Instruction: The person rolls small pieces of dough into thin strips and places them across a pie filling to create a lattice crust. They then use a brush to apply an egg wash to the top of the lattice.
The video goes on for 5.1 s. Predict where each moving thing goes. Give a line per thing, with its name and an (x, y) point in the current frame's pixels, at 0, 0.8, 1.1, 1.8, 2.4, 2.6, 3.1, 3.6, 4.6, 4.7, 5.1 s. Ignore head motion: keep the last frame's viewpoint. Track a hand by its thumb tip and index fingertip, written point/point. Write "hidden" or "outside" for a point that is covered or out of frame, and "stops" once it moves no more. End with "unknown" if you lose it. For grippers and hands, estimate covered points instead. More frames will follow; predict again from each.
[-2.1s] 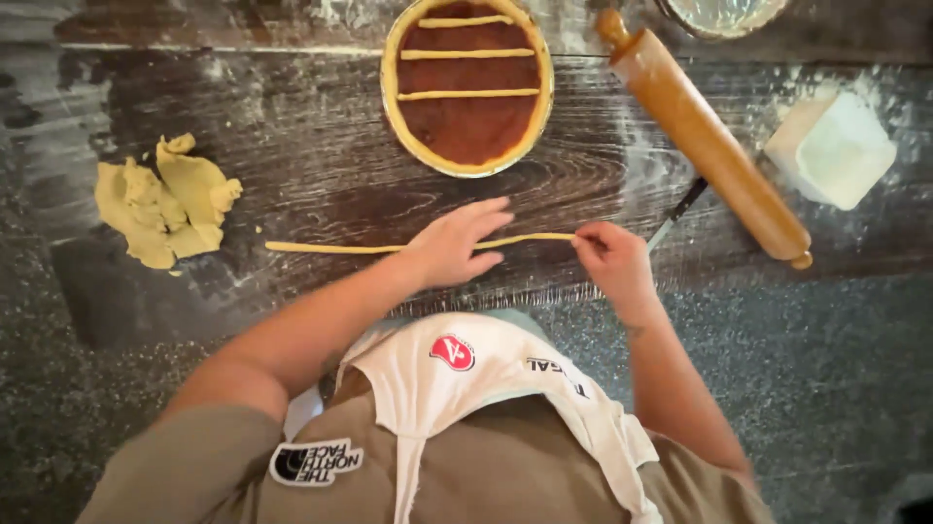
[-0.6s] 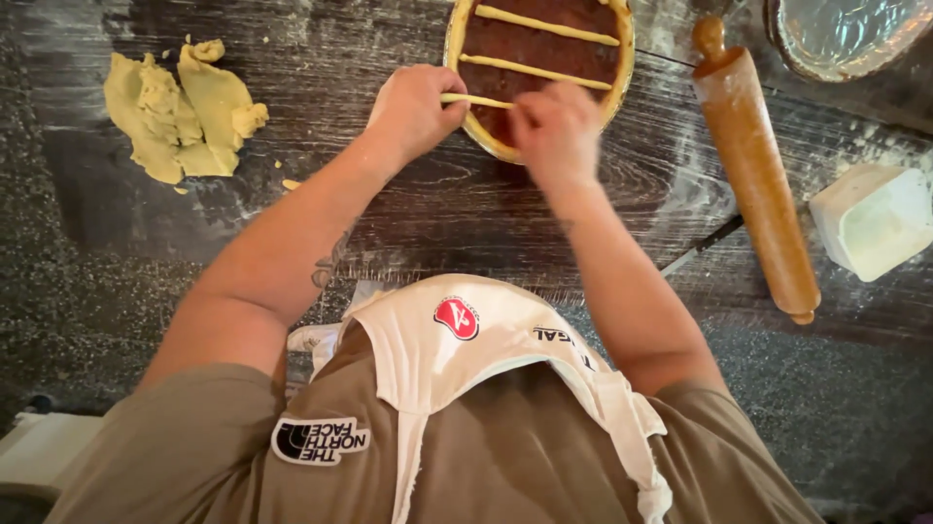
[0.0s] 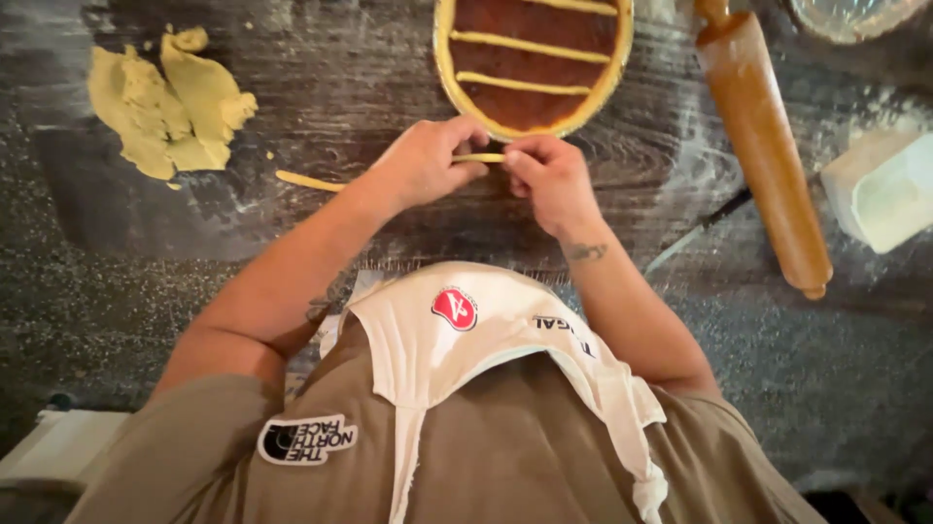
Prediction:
round pie in foil tin: (534, 44) (534, 44) (534, 44) (534, 44) (534, 44) (534, 44) (531, 46) (478, 59) outside stops
thin dough strip: (408, 172) (464, 191) (473, 166) (483, 135) (476, 109) (464, 106) (440, 161) (413, 181) (462, 205) (470, 174) (493, 176)
left hand: (481, 174)/(480, 146) (512, 222)/(512, 185) (497, 220)/(485, 160) (486, 159)/(486, 148) (475, 110)/(476, 113) (470, 109)/(470, 113) (456, 163)/(461, 141) (419, 199)/(424, 166) (509, 265)/(490, 205) (503, 223)/(487, 169) (498, 225)/(472, 162)
right hand: (511, 159)/(507, 152) (549, 234)/(571, 197) (510, 216)/(548, 167) (567, 142)/(567, 134) (521, 113)/(524, 107) (492, 113)/(493, 116) (630, 54)/(651, 33) (530, 150)/(534, 130) (488, 237)/(499, 190) (489, 208)/(505, 159) (497, 202)/(535, 141)

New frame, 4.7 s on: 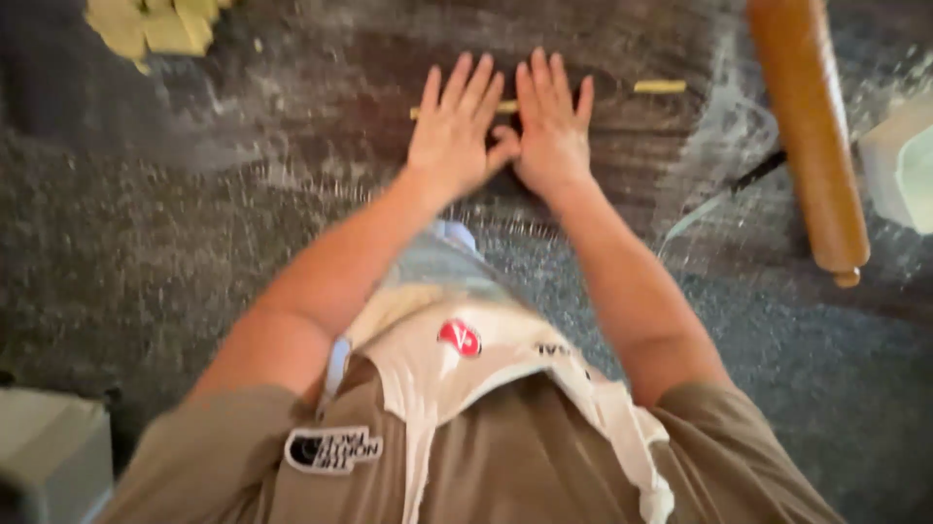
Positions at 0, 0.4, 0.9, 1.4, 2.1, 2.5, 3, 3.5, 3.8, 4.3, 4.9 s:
thin dough strip: (481, 109) (506, 112) (488, 133) (504, 140) (520, 35) outside outside outside outside stops
short dough scrap: (659, 86) (659, 86) (659, 86) (659, 86) (659, 86) (659, 86) (659, 86) (659, 86) (659, 86) (595, 101) hidden
left hand: (515, 154)/(501, 92) (509, 156)/(486, 80) (539, 198)/(528, 120) (533, 194)/(525, 125) (447, 58)/(456, 61) outside outside outside outside (339, 102)/(359, 103) (91, 41)/(107, 58)
right hand: (499, 144)/(522, 84) (508, 137)/(556, 66) (504, 181)/(533, 110) (532, 171)/(563, 110) (622, 17)/(615, 1) outside outside outside outside (597, 99)/(600, 95) (227, 9)/outside

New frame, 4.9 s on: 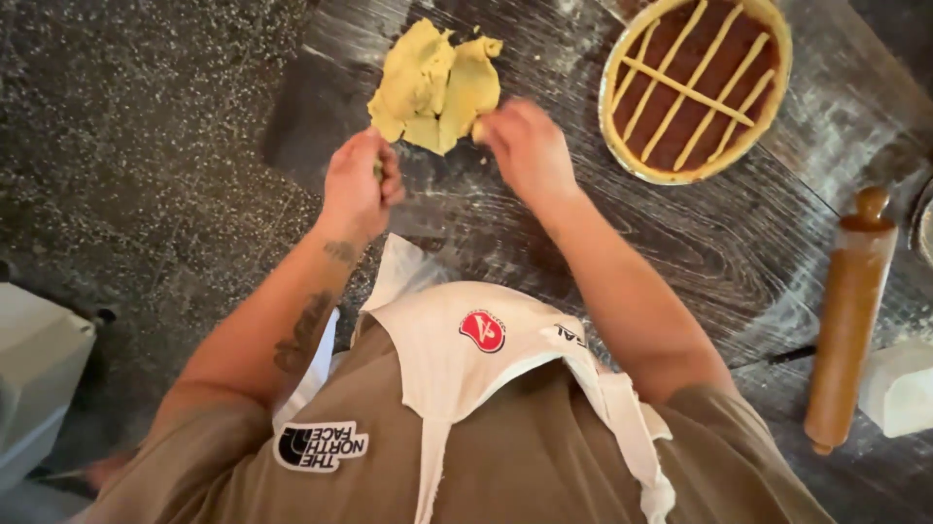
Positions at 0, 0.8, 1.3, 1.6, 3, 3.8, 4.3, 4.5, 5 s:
thin dough strip: (480, 131) hidden hidden hidden hidden (636, 274) (665, 302) (693, 275) (640, 288)
left hand: (380, 137)/(390, 157) (680, 304)/(659, 299) (836, 413)/(831, 325) (775, 341)/(785, 340) unknown
right hand: (483, 139)/(482, 127) (710, 280)/(645, 252) (778, 522)/(840, 416) (768, 399)/(885, 359) (751, 314)/(741, 308) (749, 299)/(742, 297) (763, 306)/(745, 301) (758, 305)/(745, 302) (628, 320)/(663, 293)

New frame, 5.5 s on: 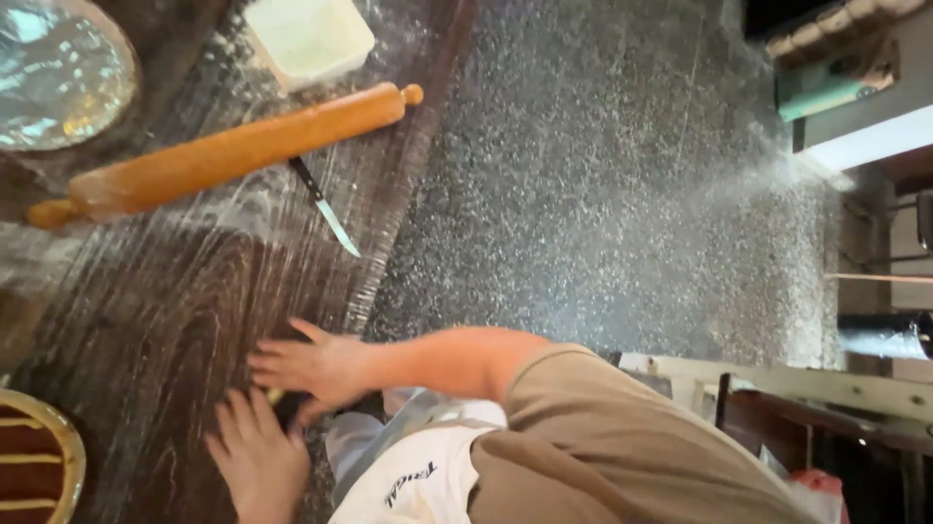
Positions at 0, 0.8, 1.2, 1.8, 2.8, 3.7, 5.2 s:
thin dough strip: (271, 399) (242, 381) (247, 384) (258, 453) (391, 193) (231, 399) (249, 409)
left hand: (289, 416)/(246, 391) (268, 376)/(206, 364) (267, 385)/(200, 385) unknown
right hand: (296, 428)/(254, 377) (251, 393)/(219, 357) (262, 388)/(229, 338) (299, 483)/(251, 443) (405, 221)/(418, 151) (265, 372)/(219, 332) (296, 369)/(254, 326)

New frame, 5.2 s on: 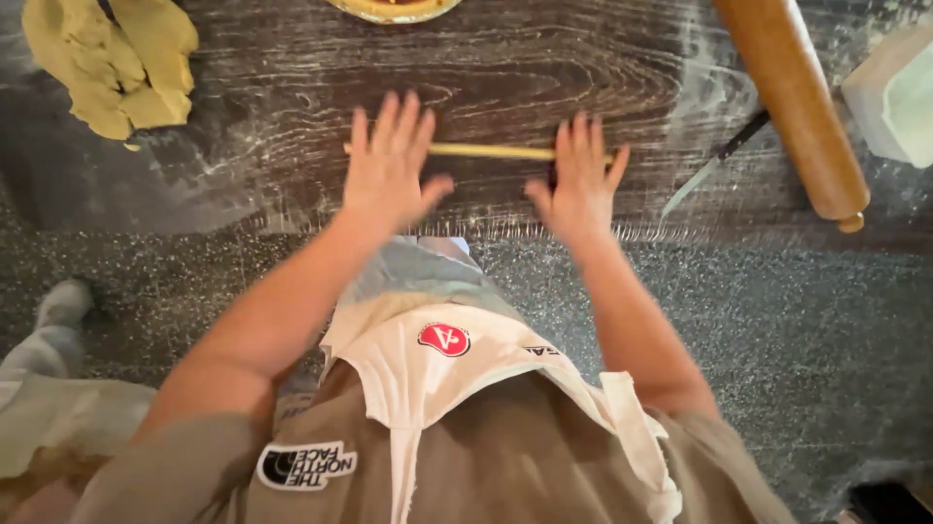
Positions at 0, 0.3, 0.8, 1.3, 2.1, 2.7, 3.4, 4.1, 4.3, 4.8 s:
thin dough strip: (484, 151) (473, 191) (476, 158) (472, 131) (471, 178) (405, 49) outside outside outside (382, 144)
left hand: (453, 185)/(429, 115) (428, 244)/(402, 181) (402, 176)/(347, 110) (518, 169)/(502, 101) (470, 243)/(454, 176) (413, 82)/(429, 75) outside outside outside (288, 46)/(294, 36)
right hand: (529, 184)/(566, 129) (550, 225)/(589, 174) (565, 189)/(614, 132) (498, 157)/(519, 95) (592, 197)/(609, 163) outside outside outside outside (444, 178)/(433, 163)

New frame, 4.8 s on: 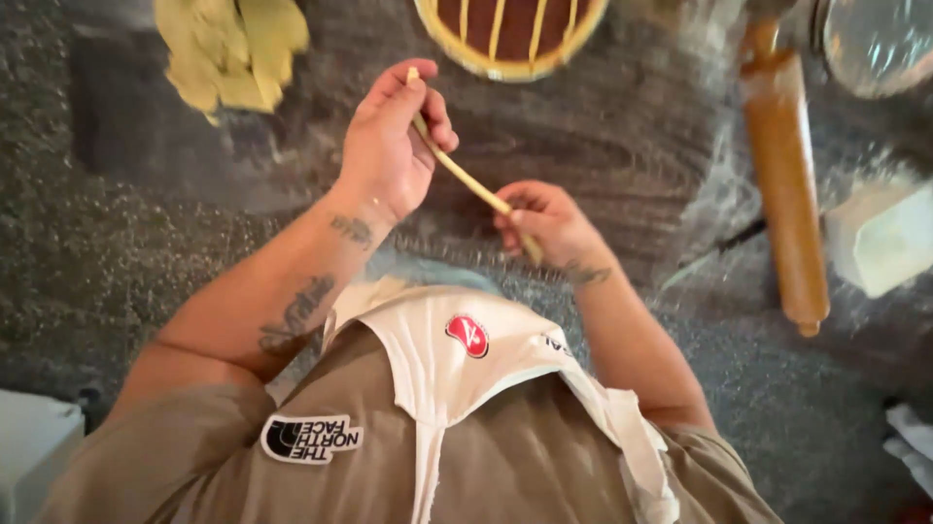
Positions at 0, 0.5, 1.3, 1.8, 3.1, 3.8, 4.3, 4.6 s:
thin dough strip: (466, 178) (500, 205) (514, 195) (511, 213) outside outside outside outside
left hand: (421, 80)/(431, 74) (536, 282)/(535, 220) (571, 263)/(572, 201) (547, 278)/(544, 209) outside outside outside outside
right hand: (505, 216)/(498, 200) (521, 263)/(558, 217) (550, 234)/(587, 186) (553, 249)/(596, 203) outside outside outside outside

